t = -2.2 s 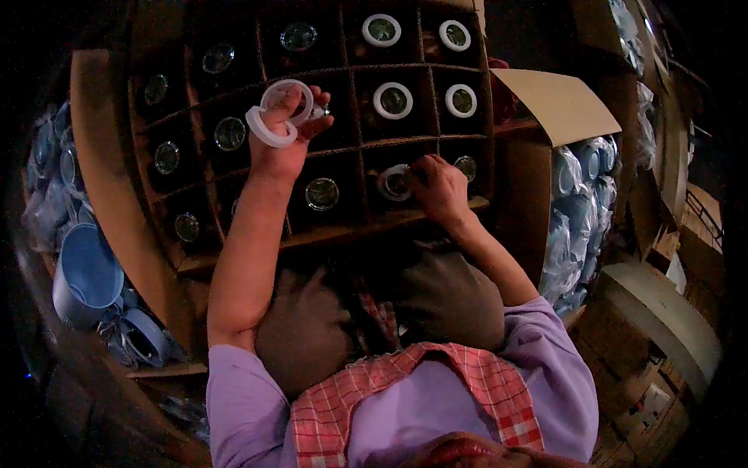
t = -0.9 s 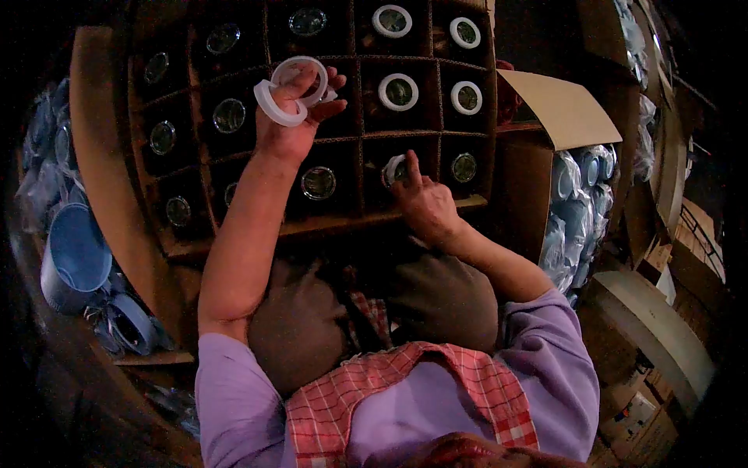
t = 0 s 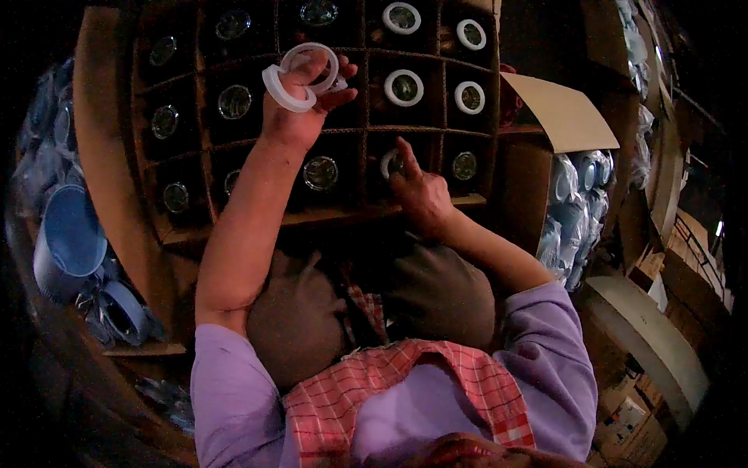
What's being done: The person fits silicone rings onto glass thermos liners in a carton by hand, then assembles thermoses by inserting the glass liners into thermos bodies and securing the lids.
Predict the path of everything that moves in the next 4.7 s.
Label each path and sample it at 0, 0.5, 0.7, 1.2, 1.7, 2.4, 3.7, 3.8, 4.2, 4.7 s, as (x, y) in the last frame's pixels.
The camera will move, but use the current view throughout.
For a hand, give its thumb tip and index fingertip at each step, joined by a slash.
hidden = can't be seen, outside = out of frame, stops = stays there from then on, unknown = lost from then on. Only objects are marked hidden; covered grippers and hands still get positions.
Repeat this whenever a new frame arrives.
white silicone ring: hidden hidden (416, 147) (451, 164) (466, 165) hidden (466, 166) stops
white silicone ring: hidden hidden hidden hidden hidden hidden (330, 194) (330, 192) (326, 178) (325, 179)
bunch of white silicone rings: (302, 76) (345, 122) (395, 149) (391, 150) (373, 135) (363, 154) (305, 204) (310, 199) (305, 194) (307, 192)
left hand: (317, 57)/(328, 55) (372, 106)/(391, 100) (426, 142)/(431, 126) (415, 155)/(420, 140) (401, 135)/(404, 119) (377, 166)/(388, 132) (303, 193)/(302, 191) (300, 186)/(299, 185) (296, 175)/(301, 166) (294, 178)/(299, 165)
right hand: (406, 190)/(401, 182) (438, 167)/(432, 150) (443, 157)/(427, 152) (474, 166)/(471, 166) (485, 162)/(483, 152) (438, 165)/(440, 143) (346, 185)/(342, 176) (346, 179)/(348, 171) (336, 160)/(338, 155) (342, 179)/(323, 152)

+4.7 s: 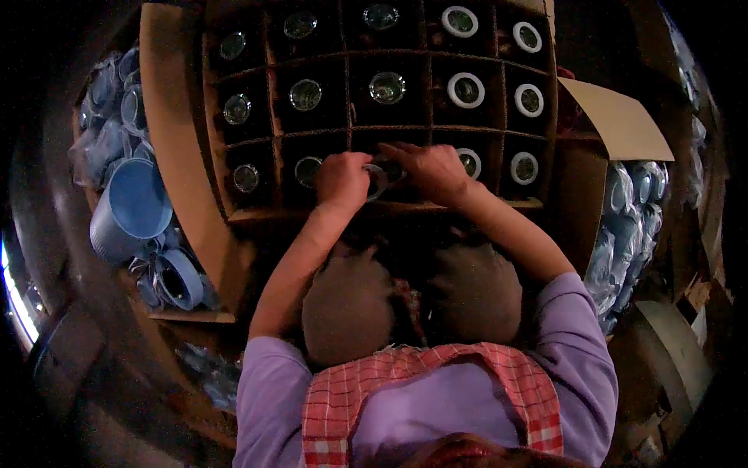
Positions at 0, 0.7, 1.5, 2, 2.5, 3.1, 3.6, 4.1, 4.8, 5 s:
bunch of white silicone rings: (372, 181) (322, 179) (304, 175) (306, 170) (305, 171) (305, 171) (305, 171) (305, 171) hidden hidden
bunch of white silicone rings: hidden hidden hidden hidden hidden outside outside (358, 136) (336, 139) (335, 140)
white silicone ring: hidden hidden hidden hidden hidden hidden hidden hidden (364, 100) (384, 91)
left hand: (359, 167)/(365, 156) (307, 196)/(304, 167) (286, 183)/(286, 171) (287, 173)/(292, 166) (301, 171)/(302, 171) (300, 170)/(299, 163) (270, 163)/(228, 109) (353, 144)/(340, 126) (332, 137)/(338, 119) (330, 144)/(337, 126)
right hand: (405, 172)/(388, 145) (336, 167)/(338, 170) (321, 162)/(321, 157) (317, 150)/(320, 148) (285, 48)/(278, 43) outside outside (386, 143)/(377, 120) (392, 80)/(390, 86) (387, 91)/(387, 85)

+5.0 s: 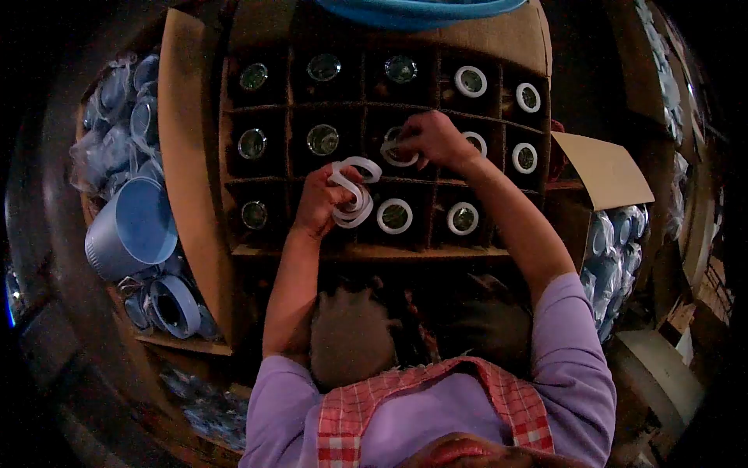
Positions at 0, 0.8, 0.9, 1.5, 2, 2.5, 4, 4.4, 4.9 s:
bunch of white silicone rings: (353, 191) (349, 196) (345, 196) (342, 198) (340, 199) (335, 197) (280, 203) (275, 205) (257, 223)
left hand: (348, 194)/(356, 177) (347, 199)/(350, 183) (345, 200)/(348, 185) (342, 199)/(345, 184) (340, 201)/(343, 186) (331, 193)/(333, 178) (280, 194)/(280, 180) (270, 199)/(269, 178) (259, 213)/(259, 190)
right hand: (402, 146)/(401, 140) (408, 128)/(403, 109) (404, 138)/(393, 116) (415, 156)/(405, 145) (408, 154)/(384, 127) (375, 161)/(364, 133) (337, 151)/(322, 131) (310, 157)/(297, 128) (263, 150)/(269, 148)

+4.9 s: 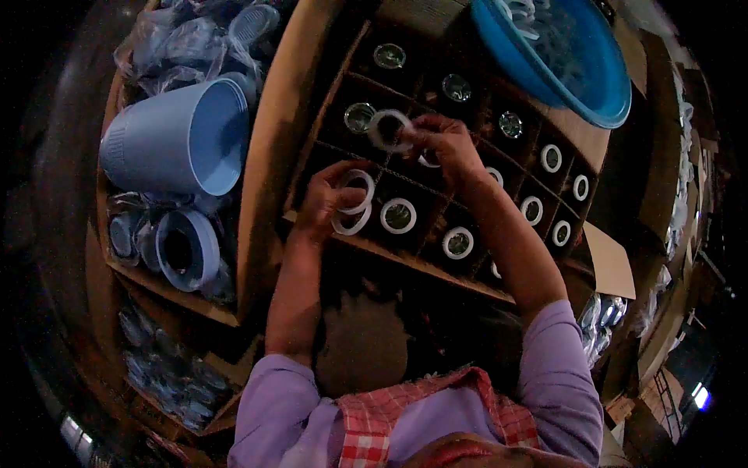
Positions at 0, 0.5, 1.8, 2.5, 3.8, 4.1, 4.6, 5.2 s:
bunch of white silicone rings: (353, 200) (338, 181) (329, 172) (323, 199) (316, 201) (312, 204) (312, 205) (455, 150)
white silicone ring: (390, 131) (357, 139) (355, 120) stops
white silicone ring: hidden hidden hidden (324, 221) (329, 192) (328, 187) (326, 193) (334, 186)
left hand: (366, 192)/(367, 168) (346, 153)/(349, 150) (322, 149)/(323, 144) (314, 182)/(312, 166) (314, 201)/(307, 202) (309, 187)/(304, 187) (307, 190)/(304, 184) (457, 112)/(447, 99)
right hand: (403, 135)/(403, 136) (374, 156)/(364, 144) (357, 119)/(349, 96) (350, 143)/(345, 111) (341, 182)/(344, 176) (338, 170)/(341, 166) (330, 205)/(317, 176) (474, 157)/(470, 156)

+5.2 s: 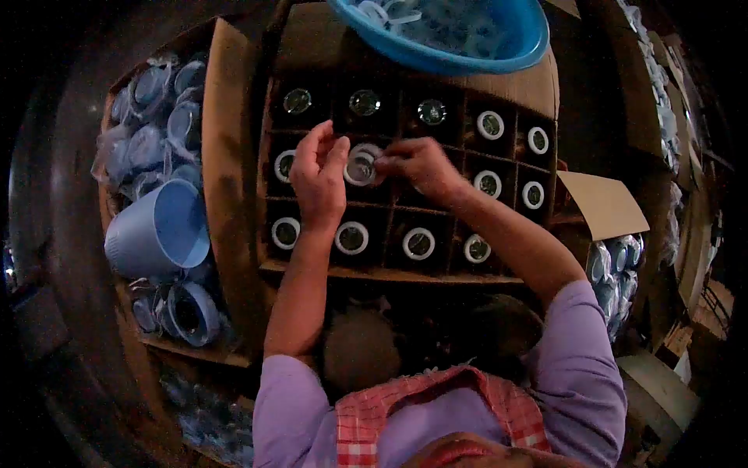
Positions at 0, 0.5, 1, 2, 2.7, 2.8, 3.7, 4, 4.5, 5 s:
bunch of white silicone rings: (362, 166) (435, 139) (433, 115) (426, 117) stops
white silicone ring: hidden hidden hidden (399, 10) (376, 111) (371, 116) (362, 106) stops
white silicone ring: hidden hidden hidden hidden hidden hidden hidden hidden (403, 32) (327, 123)
left hand: (336, 137)/(331, 127) (423, 130)/(423, 128) (411, 102)/(410, 98) (416, 105)/(414, 98) (360, 101)/(363, 96) (357, 109)/(359, 107) (340, 99)/(339, 100) (348, 94)/(351, 98) (344, 92)/(345, 88) (311, 120)/(314, 113)
right hand: (377, 166)/(378, 166) (456, 125)/(450, 115) (447, 102)/(443, 97) (409, 20)/(419, 16) (387, 99)/(380, 95) (384, 107)/(379, 106) (377, 85)/(377, 86) (373, 92)/(371, 90) (418, 22)/(421, 18) (347, 110)/(340, 99)

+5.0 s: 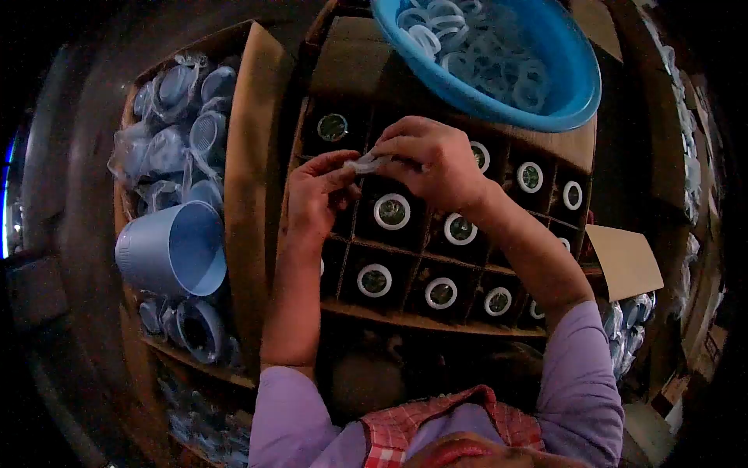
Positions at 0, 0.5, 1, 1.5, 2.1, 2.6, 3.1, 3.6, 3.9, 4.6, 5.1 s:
white silicone ring: (367, 164) (350, 159) (334, 135) (332, 127) (338, 142) (349, 226) stops
blue thermos body in plastic bag: hidden hidden hidden hidden hidden (556, 447) (556, 447) (539, 434) (543, 427) outside (516, 440)
left hand: (350, 160)/(354, 152) (330, 157)/(335, 147) (325, 132)/(319, 132) (317, 116)/(316, 111) (325, 144)/(326, 128) (401, 314)/(403, 284) (539, 414)/(549, 401) (525, 406)/(535, 391) (493, 422)/(501, 407) outside/(569, 463) outside/(502, 461)
right hand: (393, 158)/(386, 145) (356, 144)/(353, 141) (350, 119)/(354, 115) (341, 108)/(339, 101) (355, 155)/(337, 128) (539, 455)/(546, 451) (505, 441)/(504, 442) (517, 461)/(517, 460) (535, 443)/(550, 442) outside outside

